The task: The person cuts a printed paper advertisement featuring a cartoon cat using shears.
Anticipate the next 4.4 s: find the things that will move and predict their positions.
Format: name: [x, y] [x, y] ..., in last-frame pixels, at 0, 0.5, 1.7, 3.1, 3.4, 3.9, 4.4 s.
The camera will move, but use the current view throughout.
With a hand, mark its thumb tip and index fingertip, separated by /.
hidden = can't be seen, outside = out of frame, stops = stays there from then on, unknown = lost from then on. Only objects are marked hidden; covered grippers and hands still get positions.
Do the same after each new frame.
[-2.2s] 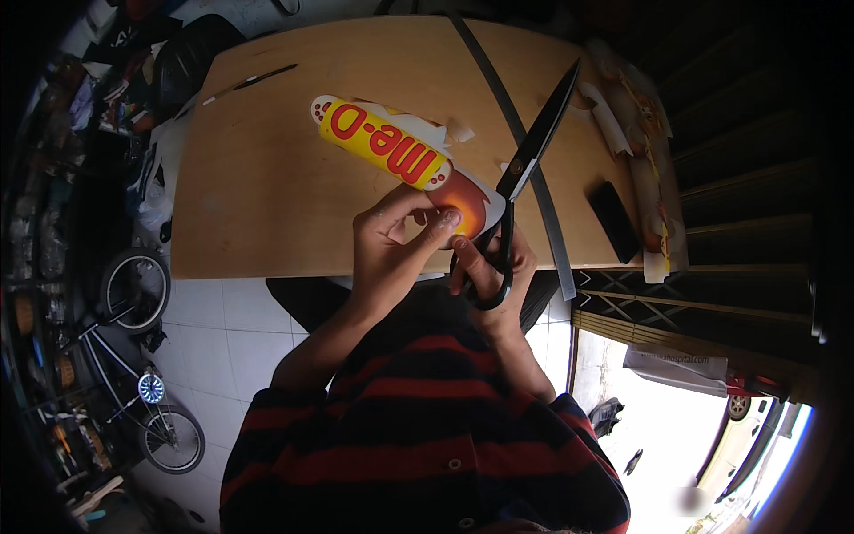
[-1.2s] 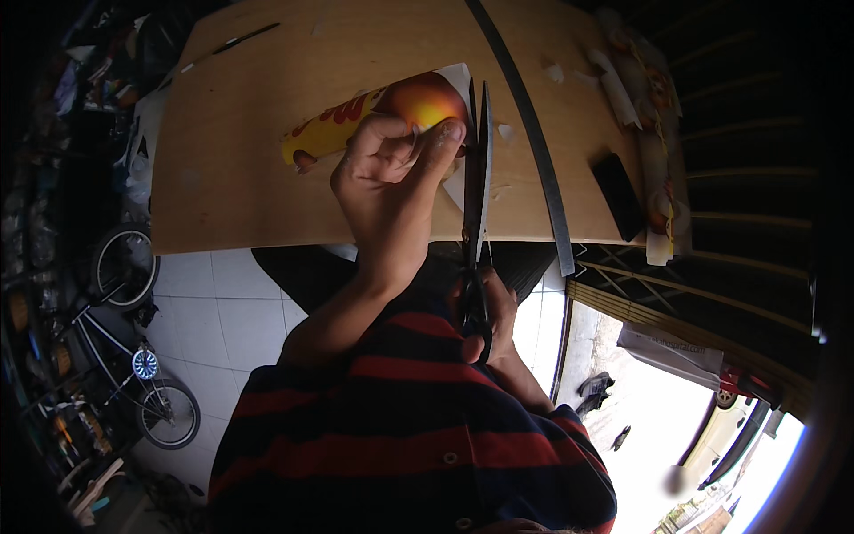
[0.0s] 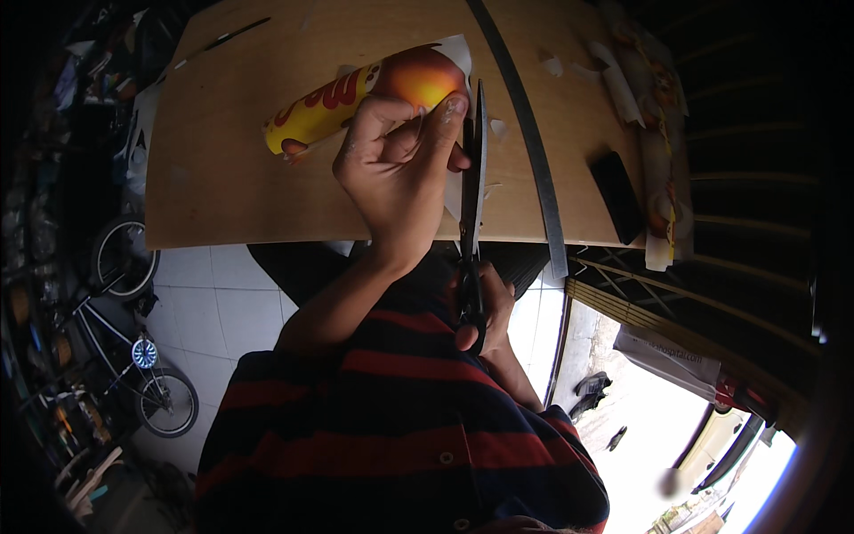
yellow Me-O cartoon cat paper advertisement: [367, 89] [365, 87] [380, 88] [396, 84] [405, 81] [415, 91] [410, 89]
large black shears: [470, 240] [468, 238] [481, 239] [492, 239] [501, 240] [506, 242] [507, 244]
left hand: [455, 110]/[426, 110] [454, 108]/[428, 112] [465, 119]/[432, 115] [474, 129]/[443, 119] [480, 131]/[450, 133] [482, 128]/[473, 130] [477, 132]/[459, 128]
right hand: [462, 351]/[459, 282] [466, 345]/[459, 282] [474, 348]/[468, 286] [479, 354]/[481, 286] [489, 356]/[492, 284] [486, 356]/[494, 285] [491, 361]/[497, 291]

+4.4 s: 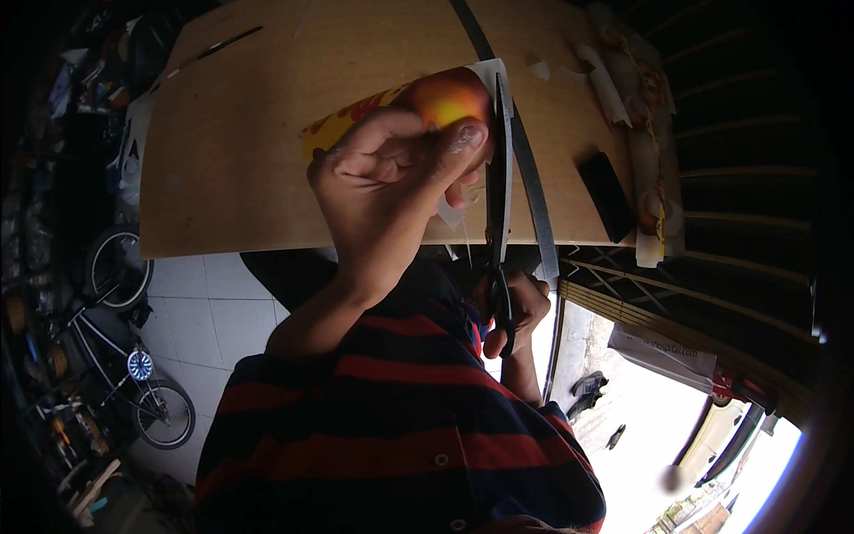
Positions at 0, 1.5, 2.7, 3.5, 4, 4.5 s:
yellow Me-O cartoon cat paper advertisement: [400, 97] [442, 99] [453, 104] [478, 106] [471, 100] [467, 103]
large black shears: [498, 246] [521, 247] stops
left hand: [465, 137]/[448, 134] [494, 157]/[476, 163] [504, 186]/[470, 196] [507, 203]/[471, 213] [503, 202]/[467, 212] [480, 214]/[444, 211]
right hand: [486, 360]/[489, 292] [519, 355]/[508, 293] [530, 368]/[515, 296] [528, 372]/[510, 295] [522, 367]/[512, 297] [533, 378]/[517, 294]

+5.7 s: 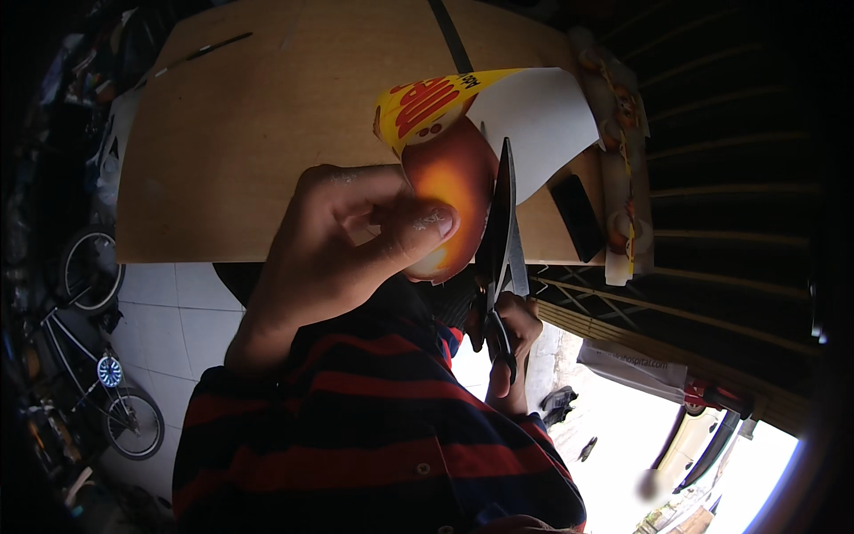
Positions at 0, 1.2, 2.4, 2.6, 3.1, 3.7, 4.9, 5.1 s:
yellow Me-O cartoon cat paper advertisement: [447, 129] [438, 136] [334, 108] [341, 113] [357, 123] [349, 110] [348, 132] [351, 133]
large black shears: [491, 275] [494, 280] [495, 290] [487, 293] [487, 290] [496, 291] stops
left hand: [446, 219]/[428, 240] [456, 242]/[434, 261] [384, 187]/[383, 188] [386, 212]/[381, 210] [429, 233]/[411, 231] [445, 228]/[430, 216] [435, 227]/[424, 227] [443, 228]/[429, 227]
right hand: [496, 391]/[476, 318] [500, 396]/[480, 315] [529, 403]/[491, 331] [532, 401]/[491, 331] [519, 404]/[486, 330] [524, 392]/[500, 326] [527, 397]/[499, 331] [537, 389]/[514, 333]

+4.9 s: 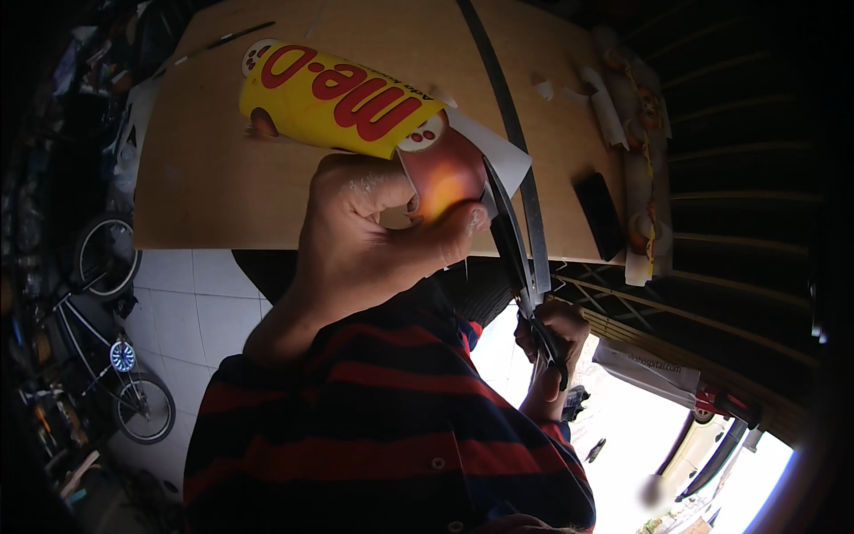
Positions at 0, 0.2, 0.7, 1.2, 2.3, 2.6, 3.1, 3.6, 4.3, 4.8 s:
yellow Me-O cartoon cat paper advertisement: [384, 120] [388, 121] [396, 113] [392, 106] [372, 115] [390, 160] [386, 160] [462, 128] [562, 105] [479, 132]
large black shears: [523, 283] [525, 285] [521, 277] [512, 270] [528, 173] [505, 128] [446, 127] [537, 99] [629, 106] [554, 86]
left hand: [470, 218]/[459, 218] [478, 220]/[465, 218] [479, 220]/[469, 216] [479, 215]/[465, 219] [423, 249]/[422, 181] [424, 292]/[437, 235] [411, 284]/[416, 251] [424, 238]/[430, 221] [378, 195]/[381, 189] [459, 194]/[475, 180]
right hand: [548, 393]/[522, 326] [557, 386]/[536, 329] [541, 404]/[520, 322] [536, 400]/[513, 319] [527, 276]/[488, 231] [483, 204]/[473, 191] [445, 189]/[425, 206] [489, 160]/[485, 118] [572, 141]/[575, 101] [496, 163]/[508, 140]

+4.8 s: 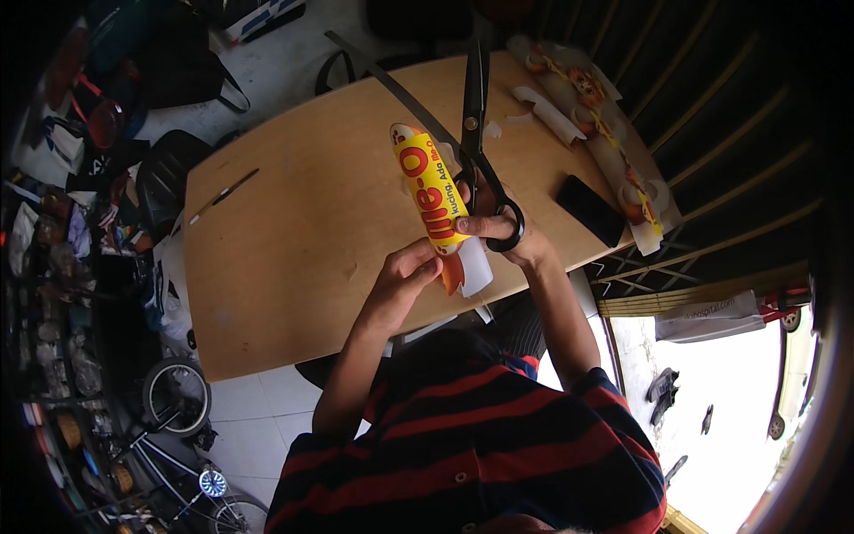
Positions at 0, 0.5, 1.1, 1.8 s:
yellow Me-O cartoon cat paper advertisement: [438, 207] [385, 217] [356, 142] [360, 167]
large black shears: [472, 140] [431, 137] [442, 102] [436, 115]
left hand: [443, 261]/[456, 243] [413, 254]/[411, 230] [328, 151]/[327, 140] [349, 165]/[349, 147]
right hand: [457, 226]/[463, 201] [433, 233]/[443, 197] [411, 151]/[426, 135] [413, 155]/[430, 146]

